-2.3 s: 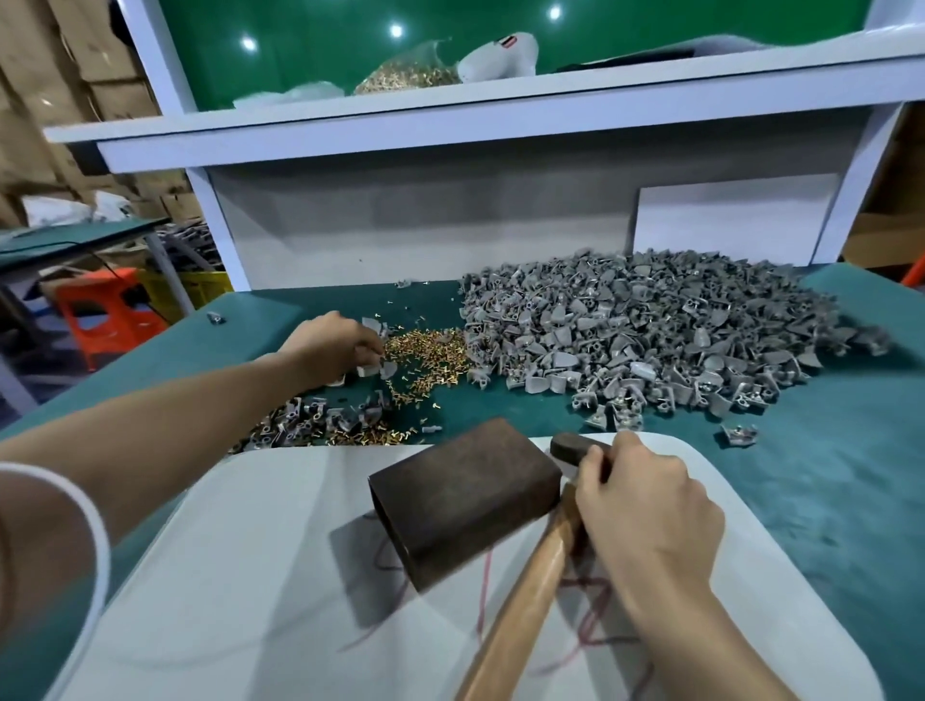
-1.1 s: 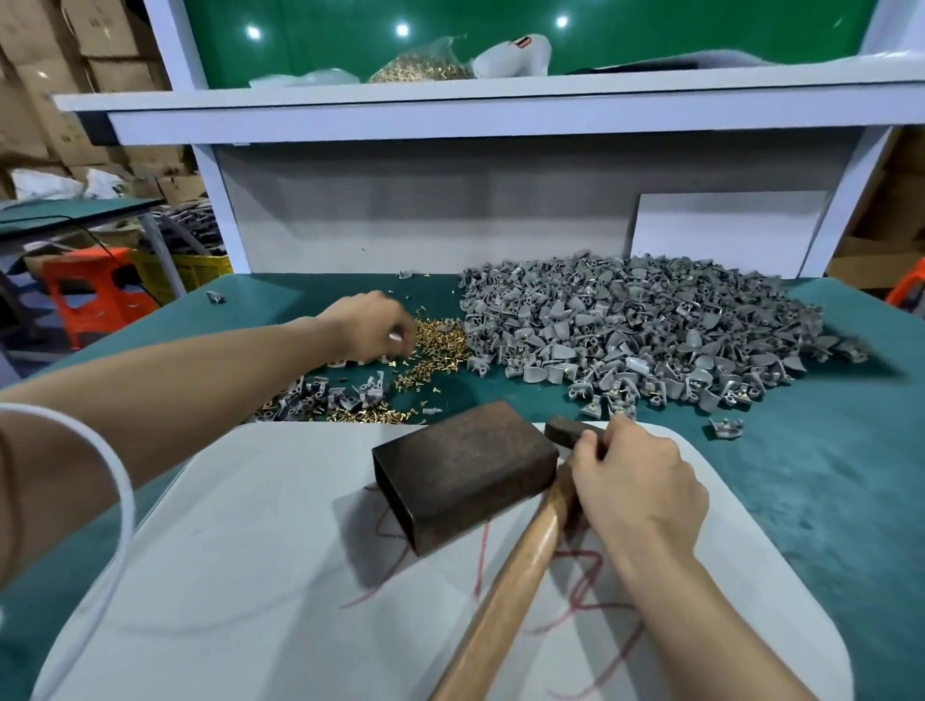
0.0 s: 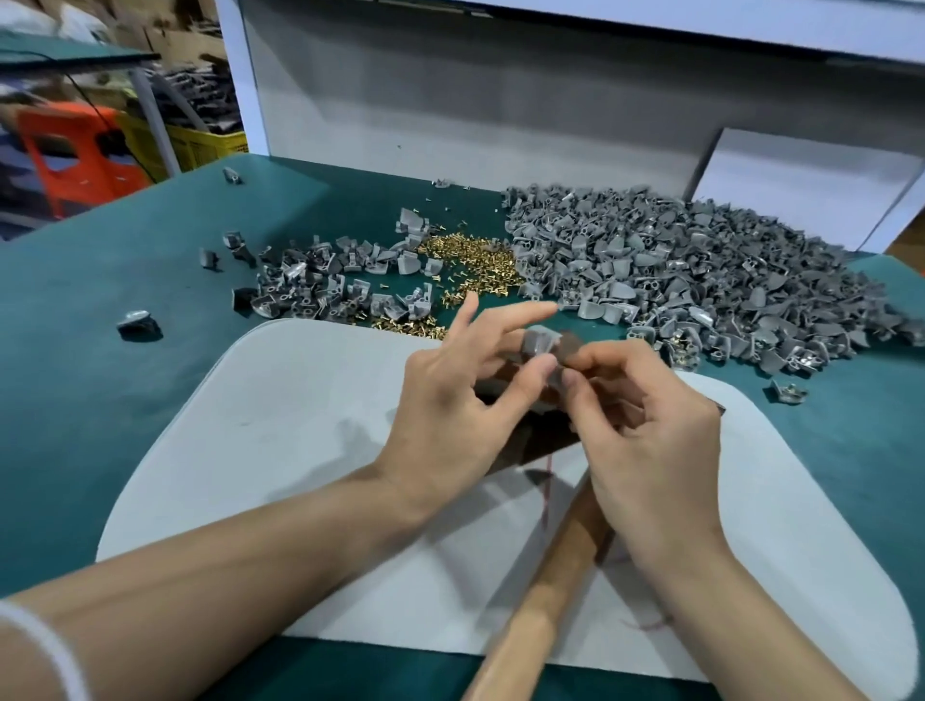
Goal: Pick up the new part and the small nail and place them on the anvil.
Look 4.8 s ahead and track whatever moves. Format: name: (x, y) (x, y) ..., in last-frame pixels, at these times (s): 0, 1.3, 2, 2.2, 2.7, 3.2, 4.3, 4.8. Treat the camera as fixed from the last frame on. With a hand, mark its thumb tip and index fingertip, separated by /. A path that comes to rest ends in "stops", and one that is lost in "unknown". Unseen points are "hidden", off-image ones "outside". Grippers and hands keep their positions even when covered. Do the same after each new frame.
small gray plastic part: (542, 345) (561, 354) (564, 362) (570, 361) (566, 363) (565, 376) (572, 384) (568, 389)
left hand: (550, 355)/(560, 299) (546, 362)/(572, 327) (548, 361)/(565, 319) (571, 381)/(569, 309) (566, 385)/(560, 322) (553, 398)/(545, 350) (577, 409)/(568, 361) (568, 416)/(550, 378)
right hand: (562, 371)/(562, 364) (562, 372)/(570, 375) (569, 370)/(574, 374) (574, 367)/(579, 372) (566, 373)/(568, 378) (562, 390)/(567, 396) (573, 388)/(580, 403) (571, 393)/(590, 413)

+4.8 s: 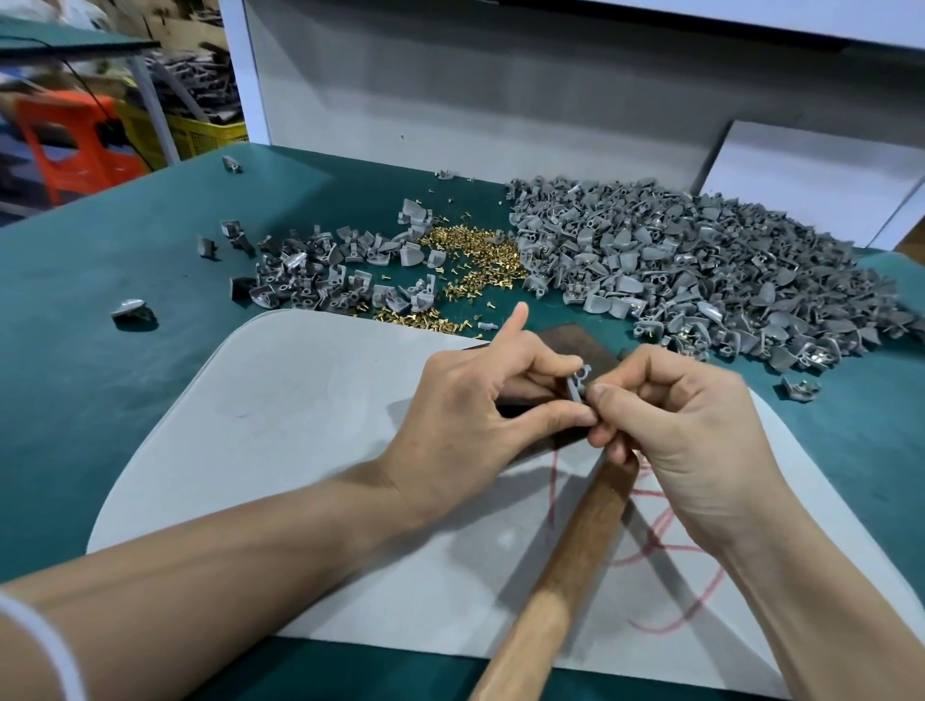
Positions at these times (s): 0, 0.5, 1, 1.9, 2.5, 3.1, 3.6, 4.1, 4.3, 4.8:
small gray plastic part: (577, 383) (578, 388) (576, 374) (574, 368) (574, 367) (580, 378) (586, 390) (575, 369) stops
left hand: (576, 411)/(558, 372) (580, 413)/(562, 383) (583, 400)/(567, 364) (581, 388)/(569, 346) (594, 390)/(580, 344) (587, 404)/(580, 353) (591, 404)/(579, 361) (591, 392)/(578, 341) (593, 391)/(582, 330) (593, 383)/(588, 330)
right hand: (580, 387)/(601, 408) (579, 395)/(598, 414) (591, 372)/(590, 391) (584, 383)/(584, 374) (580, 376)/(582, 376) (579, 385)/(583, 389) (580, 392)/(590, 398) (598, 390)/(583, 380) (599, 389)/(582, 378) (579, 383)/(576, 374)

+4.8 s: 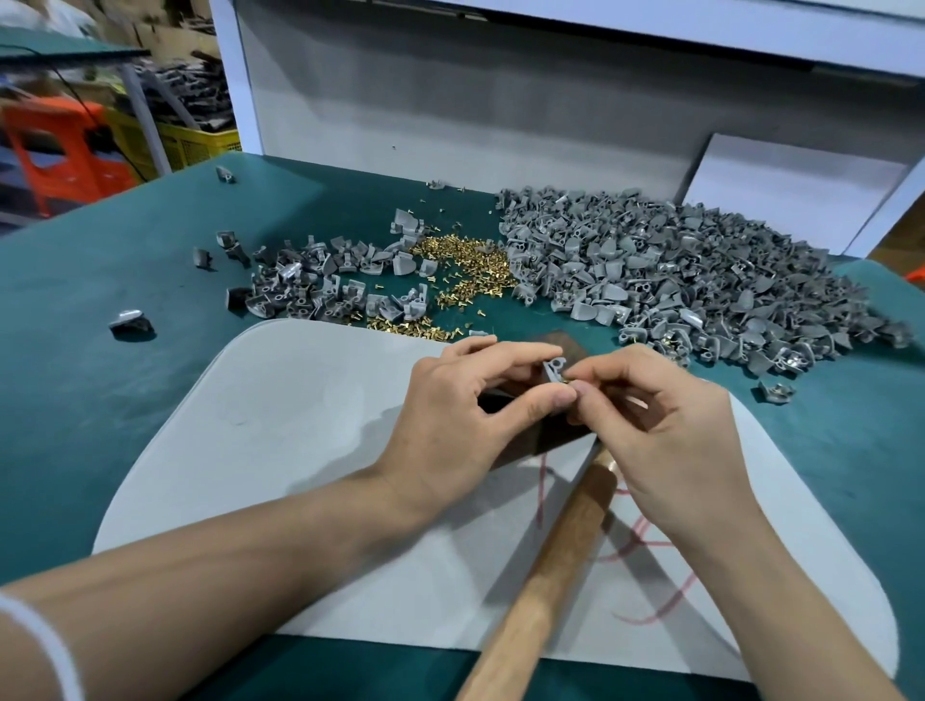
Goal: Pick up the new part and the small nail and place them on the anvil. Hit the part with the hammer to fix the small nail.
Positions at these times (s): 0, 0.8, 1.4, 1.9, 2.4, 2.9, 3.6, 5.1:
wooden-handled hammer: (543, 587) (543, 587) (543, 587) (543, 587) (543, 587) (543, 587) (558, 550) (691, 509)
small gray plastic part: (555, 371) (557, 372) (557, 375) (557, 368) (550, 367) (538, 371) (517, 371) (545, 388)
small brass nail: hidden hidden (566, 384) (565, 375) (563, 376) (541, 370) (517, 363) hidden
left hand: (576, 389)/(571, 338) (565, 388)/(558, 337) (561, 393)/(553, 344) (569, 390)/(568, 330) (570, 393)/(562, 339) (533, 376)/(548, 355) (501, 365)/(512, 352) (530, 380)/(531, 385)
right hand: (564, 388)/(560, 381) (567, 382)/(565, 377) (562, 386)/(565, 390) (561, 382)/(560, 377) (577, 387)/(549, 377) (546, 383)/(545, 372) (584, 421)/(639, 451) (571, 369)/(562, 350)

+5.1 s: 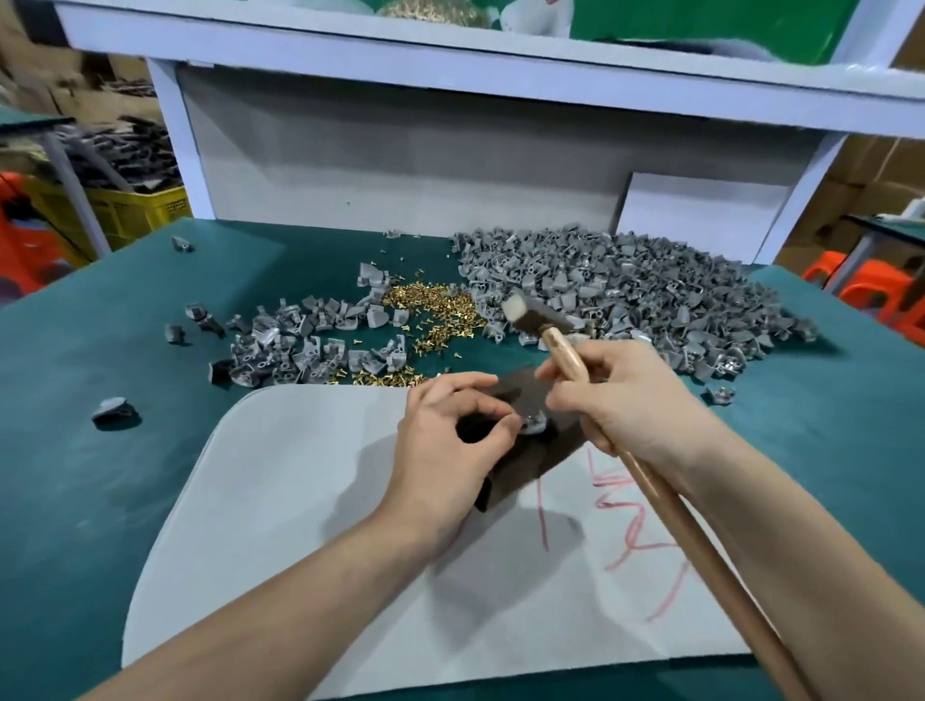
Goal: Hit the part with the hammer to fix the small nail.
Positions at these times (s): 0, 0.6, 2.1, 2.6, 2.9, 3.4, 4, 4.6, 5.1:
wooden-handled hammer: (673, 513) (656, 519) (788, 429) (736, 556) (745, 562) (765, 572) (735, 587) (729, 567) (781, 545)
right hand: (552, 403)/(543, 387) (530, 407)/(527, 391) (589, 303)/(576, 353) (582, 379)/(597, 422) (556, 350)/(590, 416) (568, 356)/(606, 413) (557, 377)/(596, 435) (551, 371)/(589, 421) (580, 330)/(615, 384)

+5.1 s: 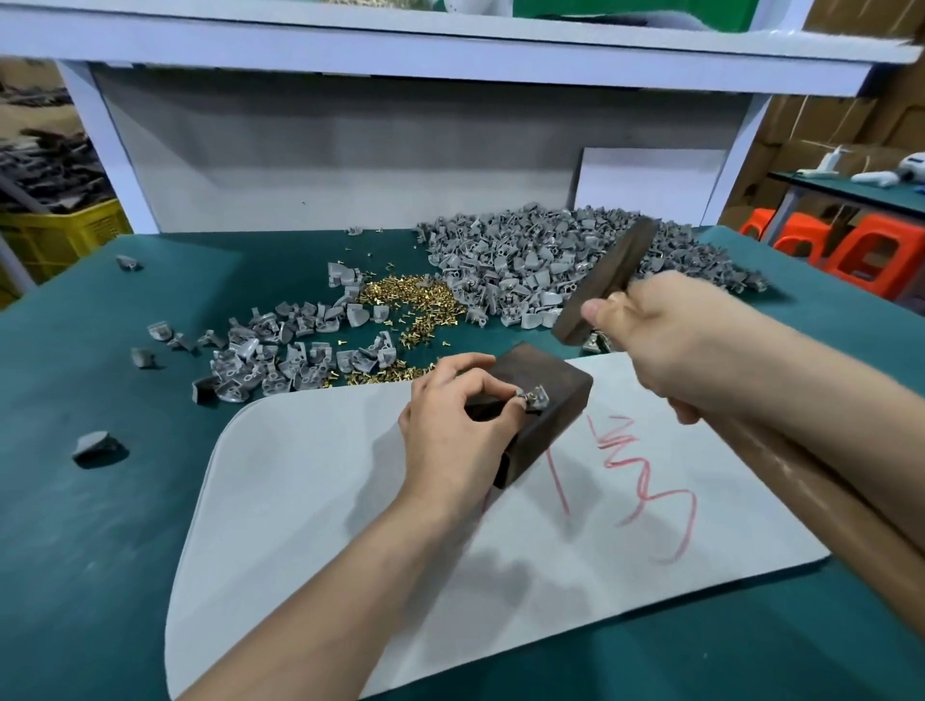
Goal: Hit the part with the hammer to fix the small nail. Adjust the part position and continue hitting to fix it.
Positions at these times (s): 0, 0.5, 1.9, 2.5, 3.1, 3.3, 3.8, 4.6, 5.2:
wooden-handled hammer: (783, 471) (750, 510) (689, 535) stops
small gray plastic part: (533, 399) (526, 399) (520, 402) (527, 378) (547, 401) (530, 382) (518, 372) (526, 369) (528, 373)
small brass nail: (529, 396) hidden hidden hidden hidden hidden hidden (533, 376) (535, 377)
left hand: (527, 397)/(526, 390) (526, 402)/(524, 406) (511, 394)/(521, 405) (535, 393)/(542, 355) (543, 401)/(550, 347) (542, 391)/(533, 338) (533, 383)/(523, 349) (532, 386)/(526, 343) (539, 394)/(531, 355)
right hand: (577, 302)/(619, 348) (551, 349)/(589, 390) (525, 395)/(524, 399) (523, 388)/(530, 393) (533, 393)/(543, 405) (528, 389)/(537, 398) (522, 386)/(528, 386) (528, 377)/(538, 381) (531, 378)/(541, 384)

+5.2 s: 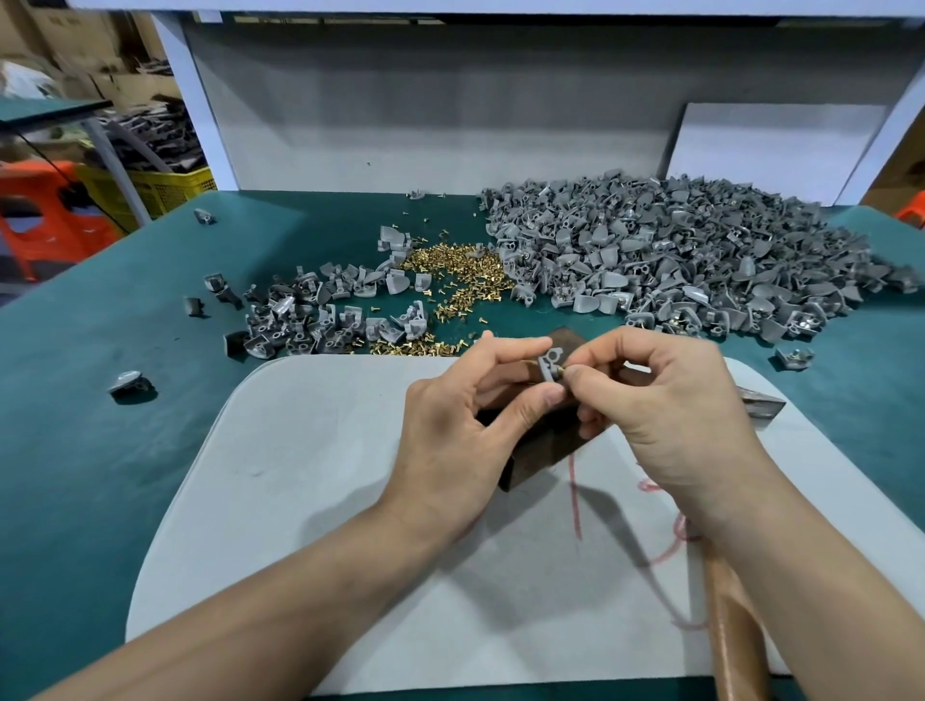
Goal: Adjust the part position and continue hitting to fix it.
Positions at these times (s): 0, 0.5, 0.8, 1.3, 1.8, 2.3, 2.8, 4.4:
wooden-handled hammer: (731, 601) (731, 601) (731, 601) (731, 601) (731, 601) (731, 601) (731, 601) outside
small gray plastic part: (551, 364) (553, 370) (555, 375) (551, 371) (544, 363) (552, 371) (560, 383) (540, 384)
left hand: (561, 390)/(556, 342) (565, 395)/(563, 346) (571, 401)/(568, 353) (564, 394)/(565, 351) (558, 384)/(549, 348) (565, 394)/(554, 348) (570, 407)/(550, 377) (522, 379)/(524, 375)
right hand: (556, 370)/(563, 380) (558, 381)/(564, 387) (557, 388)/(563, 392) (556, 379)/(557, 386) (571, 375)/(552, 380) (556, 383)/(560, 394) (565, 394)/(574, 401) (613, 301)/(643, 367)

